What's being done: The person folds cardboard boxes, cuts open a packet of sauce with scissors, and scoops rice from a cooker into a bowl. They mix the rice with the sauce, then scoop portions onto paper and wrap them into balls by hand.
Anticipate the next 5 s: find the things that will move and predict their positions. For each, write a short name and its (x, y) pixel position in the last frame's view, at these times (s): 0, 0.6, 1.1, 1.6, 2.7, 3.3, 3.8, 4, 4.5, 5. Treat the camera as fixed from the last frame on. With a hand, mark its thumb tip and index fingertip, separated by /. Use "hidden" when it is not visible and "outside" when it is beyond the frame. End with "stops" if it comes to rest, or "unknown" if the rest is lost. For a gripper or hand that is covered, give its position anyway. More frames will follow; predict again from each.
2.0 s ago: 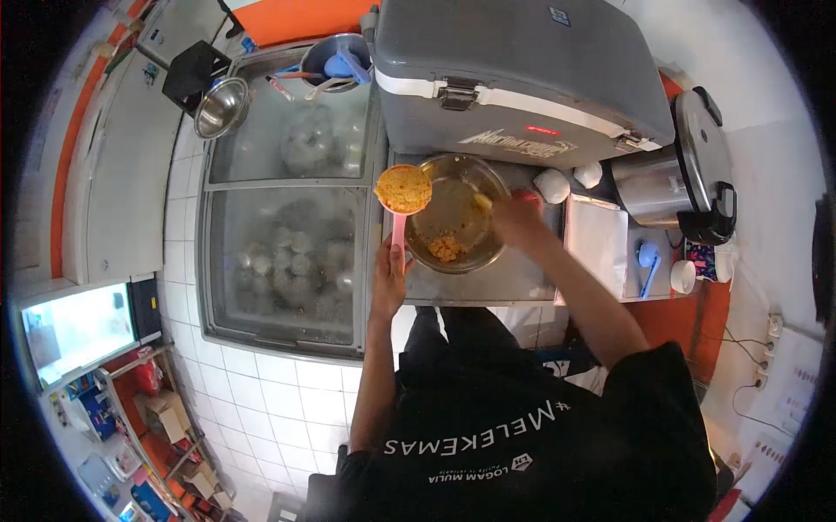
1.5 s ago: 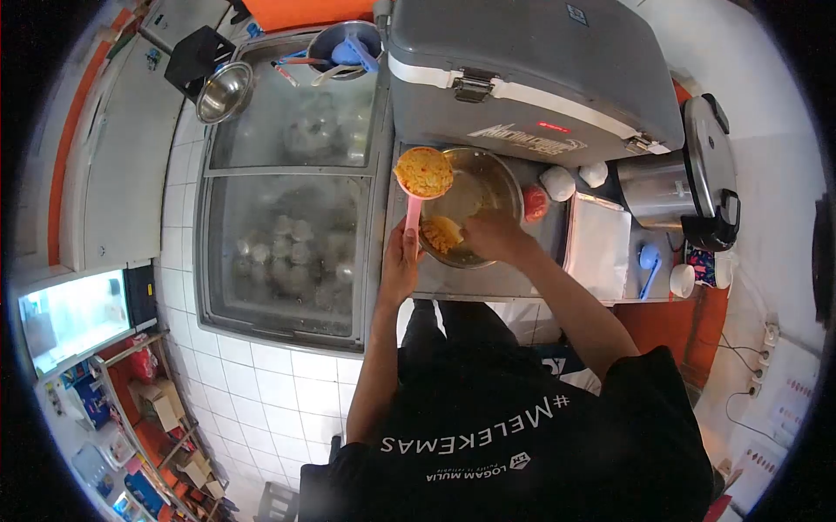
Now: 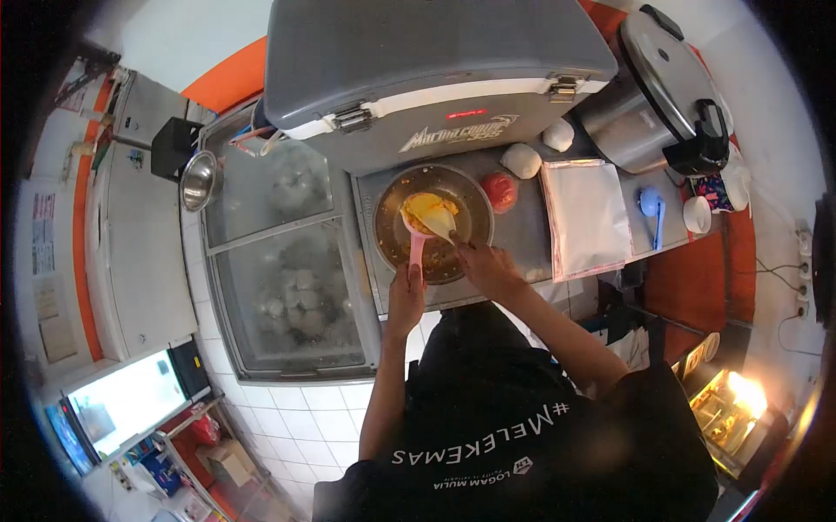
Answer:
pink rice scoop: (419, 232) (416, 230) (399, 233) (548, 210) (436, 224) (398, 244) stops
yellow rice paddle: (440, 222) (436, 222) (454, 211) (418, 225) stops
portion of orange seasoned rice: (425, 213) (418, 214) (401, 217) (548, 192) (591, 208) (591, 208) (591, 208) (591, 208) (591, 208) hidden
left hand: (414, 263)/(419, 276) (413, 265)/(419, 275) (398, 267)/(402, 272) (550, 258)/(545, 242) (419, 279)/(415, 275) (553, 280)/(550, 272) (586, 271)/(586, 263) (587, 267)/(590, 254) (588, 247)/(587, 244) (563, 195)/(556, 188)
right hand: (462, 261)/(454, 237) (458, 250)/(452, 236) (473, 236)/(473, 225) (553, 246)/(538, 238) (478, 255)/(469, 234) (618, 260)/(615, 247) (627, 256)/(623, 251) (630, 249)/(624, 243) (628, 239)/(624, 236) (628, 192)/(628, 181)

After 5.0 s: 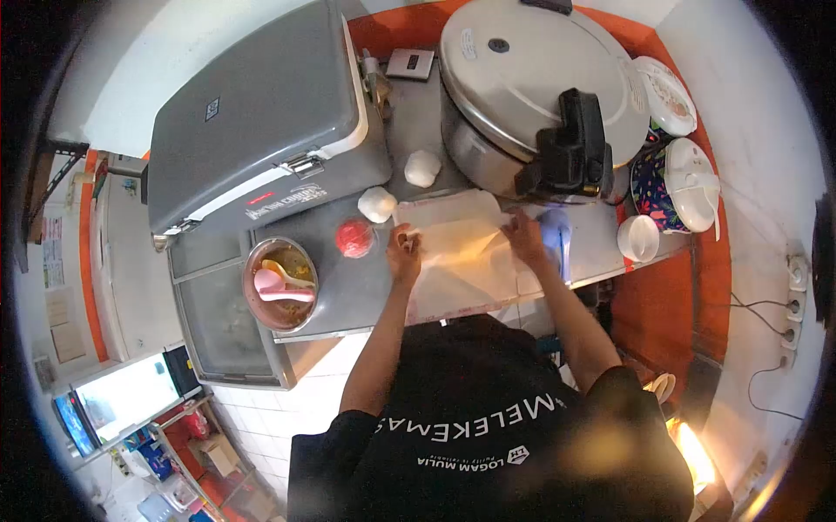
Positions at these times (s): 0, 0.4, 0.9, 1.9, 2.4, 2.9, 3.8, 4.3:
white wrapping paper sheet: (461, 244) (457, 244) (452, 244) (457, 247) (458, 250) (457, 252) (461, 264) (405, 277)
left hand: (416, 237)/(410, 230) (402, 257)/(398, 252) (415, 241)/(413, 227) (456, 255)/(458, 247) (432, 271)/(434, 255) (438, 257)/(437, 254) (445, 267)/(446, 261) (409, 266)/(404, 253)
right hand: (505, 226)/(507, 211) (465, 267)/(450, 237) (467, 263)/(445, 236) (472, 266)/(460, 247) (488, 254)/(482, 235) (481, 241)/(482, 236) (481, 286)/(454, 259) (426, 294)/(395, 251)

